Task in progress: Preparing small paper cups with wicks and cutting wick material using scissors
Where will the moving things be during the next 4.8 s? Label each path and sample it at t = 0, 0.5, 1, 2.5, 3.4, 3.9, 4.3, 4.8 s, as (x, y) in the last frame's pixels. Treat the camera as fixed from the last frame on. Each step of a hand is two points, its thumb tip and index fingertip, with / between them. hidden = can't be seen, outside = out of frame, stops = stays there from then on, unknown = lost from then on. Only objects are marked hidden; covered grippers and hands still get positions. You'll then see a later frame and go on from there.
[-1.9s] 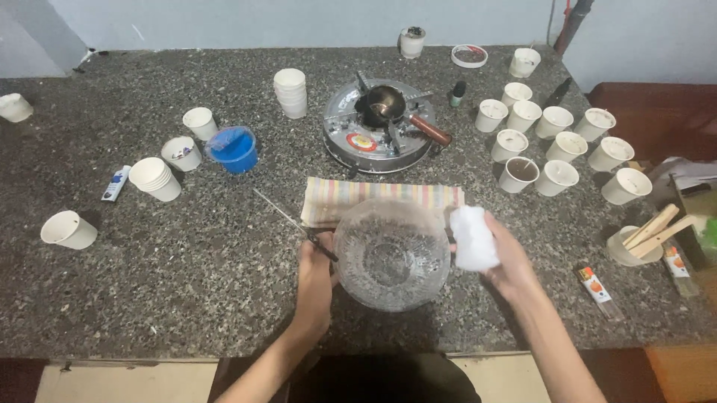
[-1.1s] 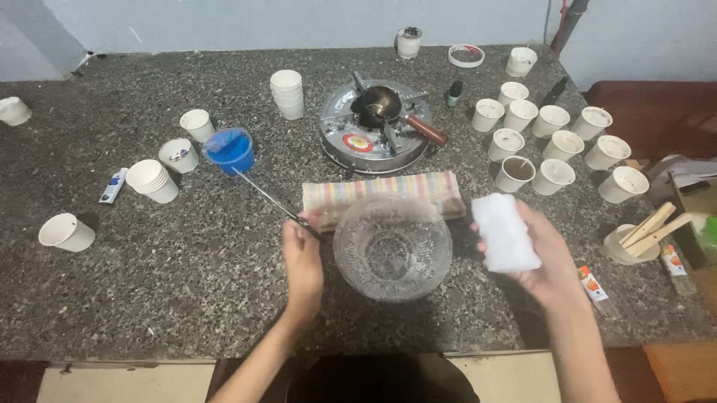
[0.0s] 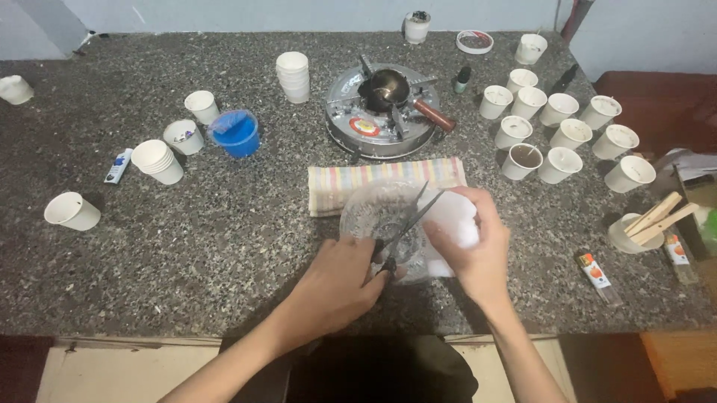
white wax block: (450, 229) (450, 219) (444, 217) (436, 218) (438, 232) (436, 231) (435, 228) (441, 227)
left hand: (390, 272)/(371, 264) (388, 269)/(372, 285) (406, 264)/(381, 283) (379, 262)/(375, 290) (381, 268)/(368, 283) (379, 262)/(373, 286) (372, 275)/(365, 290) (381, 266)/(365, 292)
right hand: (427, 226)/(447, 197) (425, 224)/(448, 191) (423, 228)/(448, 195) (415, 241)/(433, 198) (430, 217)/(433, 194) (422, 215)/(428, 202) (425, 206)/(427, 201) (430, 208)/(430, 198)

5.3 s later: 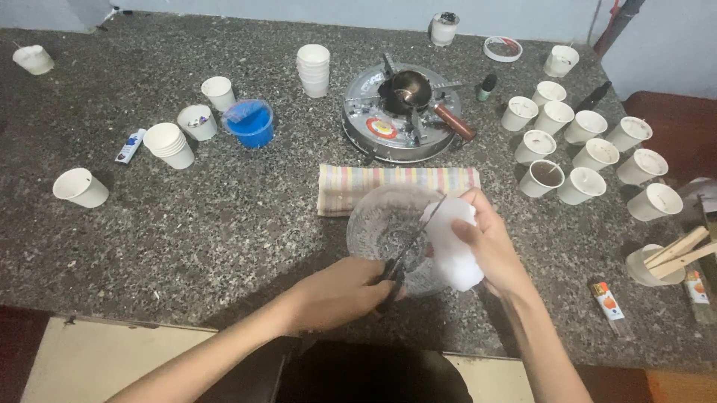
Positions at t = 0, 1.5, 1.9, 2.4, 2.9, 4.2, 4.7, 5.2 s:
white wax block: (455, 243) (448, 234) (444, 231) (447, 234) (449, 252) (459, 249) stops
left hand: (394, 283)/(377, 305) (387, 280)/(377, 307) (383, 287)/(381, 313) (381, 284)/(370, 317) (385, 283)/(367, 292) (382, 285)/(367, 299) (374, 282)/(358, 297) (381, 274)/(362, 298)
right hand: (444, 217)/(450, 212) (430, 251)/(459, 217) (427, 249)/(455, 220) (425, 251)/(455, 215) (441, 233)/(440, 212) (450, 228)/(453, 209) (445, 232)/(452, 210) (443, 231)/(453, 210)

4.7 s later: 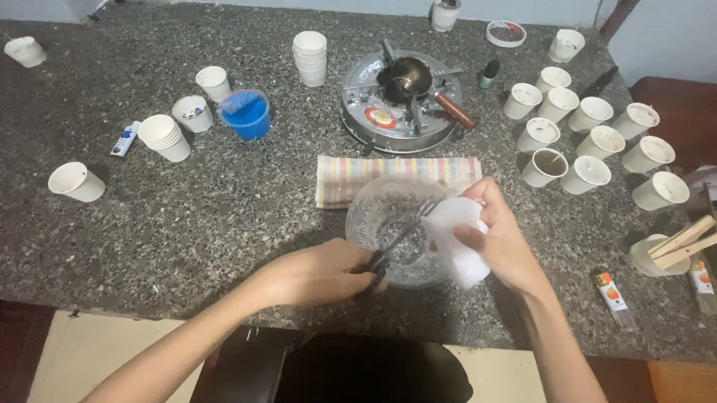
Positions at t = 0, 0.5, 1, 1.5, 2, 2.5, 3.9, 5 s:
black-handled scissors: (394, 243) (393, 244) (397, 238) (391, 241) (398, 243) (390, 234) (404, 233) (410, 231)
white wax block: (458, 240) (457, 238) (451, 240) (457, 238) (459, 243) (456, 230) (460, 230) (473, 228)
left hand: (372, 274)/(357, 290) (379, 266)/(361, 290) (374, 265)/(367, 280) (365, 257)/(355, 281) (367, 260)/(361, 283) (382, 257)/(377, 291) (402, 260)/(372, 275) (398, 262)/(375, 267)
right hand: (445, 224)/(452, 201) (442, 223)/(453, 201) (438, 230)/(452, 204) (445, 231)/(462, 204) (436, 235)/(452, 206) (453, 197)/(452, 190) (495, 254)/(464, 213) (465, 240)/(481, 222)

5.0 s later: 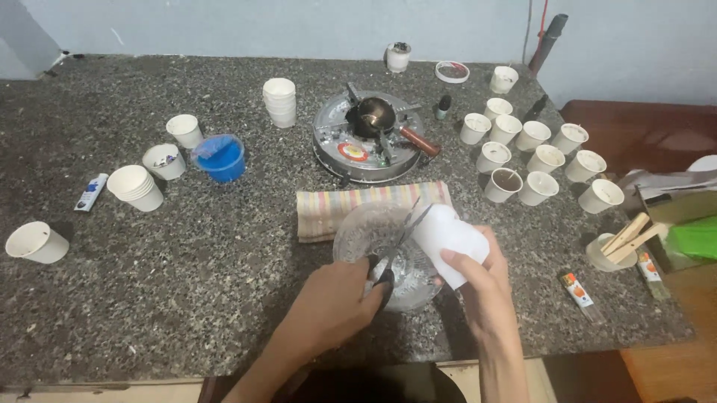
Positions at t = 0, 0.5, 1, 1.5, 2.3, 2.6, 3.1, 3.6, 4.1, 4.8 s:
left hand: (385, 285)/(363, 292) (382, 287)/(361, 296) (387, 290)/(365, 299) (389, 289)/(371, 314) (393, 296)/(371, 307) (392, 297)/(372, 317) (393, 293)/(372, 314) (391, 292)/(375, 312) (396, 290)/(381, 306) (398, 289)/(381, 310)
right hand: (445, 255)/(457, 237) (441, 259)/(459, 229) (437, 265)/(455, 232) (438, 255)/(459, 221) (435, 264)/(465, 227) (432, 257)/(461, 221) (433, 254)/(458, 214) (423, 262)/(444, 220) (426, 260)/(443, 218) (430, 254)/(450, 215)

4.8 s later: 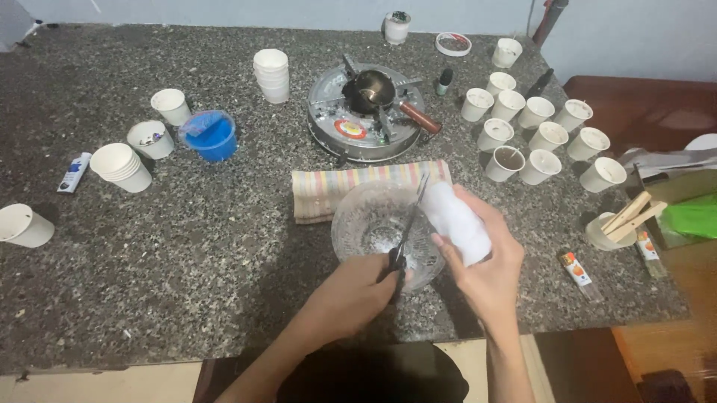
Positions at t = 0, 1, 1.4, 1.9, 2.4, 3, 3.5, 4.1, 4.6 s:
black-handled scissors: (403, 238) (397, 244) (399, 245) (399, 247) (395, 245) (398, 245) (399, 243) (396, 239) (355, 219)
white wax block: (456, 223) (449, 233) (453, 233) (451, 233) (450, 232) (453, 231) (458, 230) (457, 230) (515, 223)
left hand: (402, 270)/(384, 291) (397, 277)/(382, 290) (394, 275)/(389, 290) (396, 278)/(387, 287) (391, 275)/(380, 282) (389, 273)/(377, 278) (394, 282)/(372, 280) (393, 271)/(377, 281) (358, 249)/(349, 257)
right hand: (435, 234)/(457, 194) (426, 246)/(450, 206) (429, 249)/(457, 205) (422, 248)/(454, 205) (424, 246)/(456, 204) (429, 243)/(459, 205) (435, 248)/(459, 206) (447, 245)/(461, 205) (511, 221)/(516, 208)

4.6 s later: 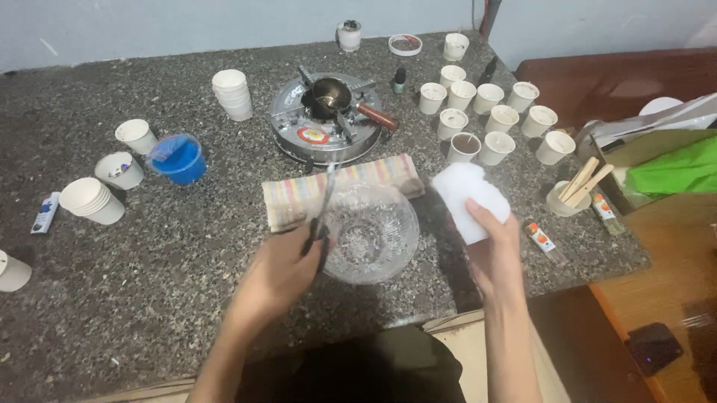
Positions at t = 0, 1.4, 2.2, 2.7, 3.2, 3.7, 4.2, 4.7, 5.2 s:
black-handled scissors: (320, 217) (372, 231) (368, 235) (365, 233) (362, 230) (370, 241) (378, 247) (371, 238) (371, 243)
white wax block: (470, 200) (426, 217) (422, 215) (419, 214) (405, 221) (417, 214) (421, 216) (414, 205) (409, 206)
left hand: (326, 245)/(321, 255) (362, 267)/(350, 262) (353, 268)/(346, 277) (371, 264)/(343, 285) (364, 269)/(347, 277) (370, 266)/(373, 283) (383, 286)/(377, 293) (388, 258)/(392, 280) (386, 268)/(378, 290)
right hand: (465, 199)/(472, 187) (416, 211)/(415, 197) (413, 213)/(411, 194) (414, 214)/(422, 195) (413, 211)/(392, 207) (422, 201)/(412, 204) (421, 197)/(414, 205) (414, 193)/(408, 189) (395, 231)/(415, 187)

